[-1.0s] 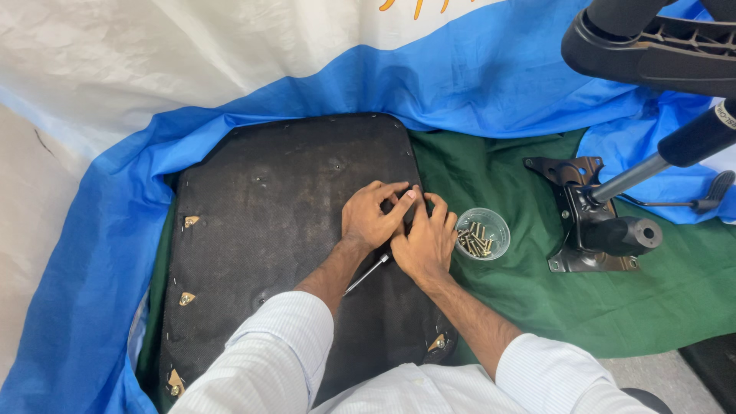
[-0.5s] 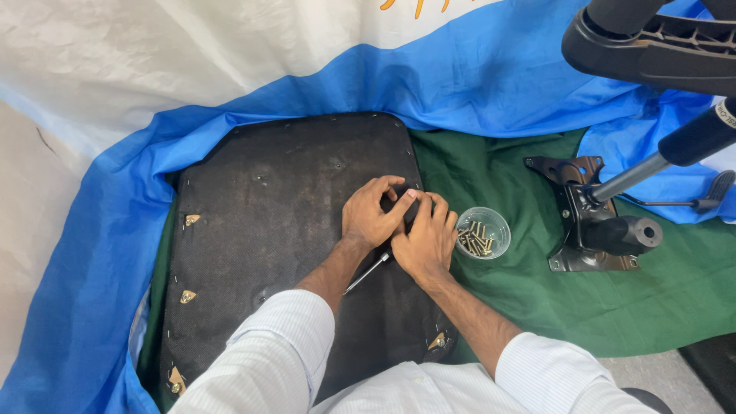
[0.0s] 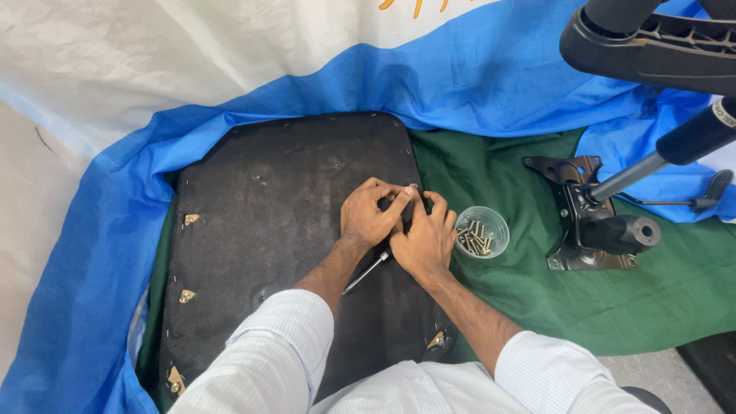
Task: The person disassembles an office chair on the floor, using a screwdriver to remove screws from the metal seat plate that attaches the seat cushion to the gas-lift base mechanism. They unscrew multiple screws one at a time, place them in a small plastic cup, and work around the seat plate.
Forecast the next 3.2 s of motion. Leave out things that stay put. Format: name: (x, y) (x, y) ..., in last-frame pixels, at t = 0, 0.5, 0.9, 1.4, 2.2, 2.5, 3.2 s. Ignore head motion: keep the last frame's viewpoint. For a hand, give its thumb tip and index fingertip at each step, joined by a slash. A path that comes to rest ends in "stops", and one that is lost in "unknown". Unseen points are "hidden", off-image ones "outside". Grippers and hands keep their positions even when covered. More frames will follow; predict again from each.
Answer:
left hand: (411, 193)/(401, 202) (412, 195)/(406, 193) (412, 196)/(404, 192) (412, 197)/(401, 190) (414, 198)/(401, 193) (414, 199)/(407, 192) (414, 199)/(403, 186)

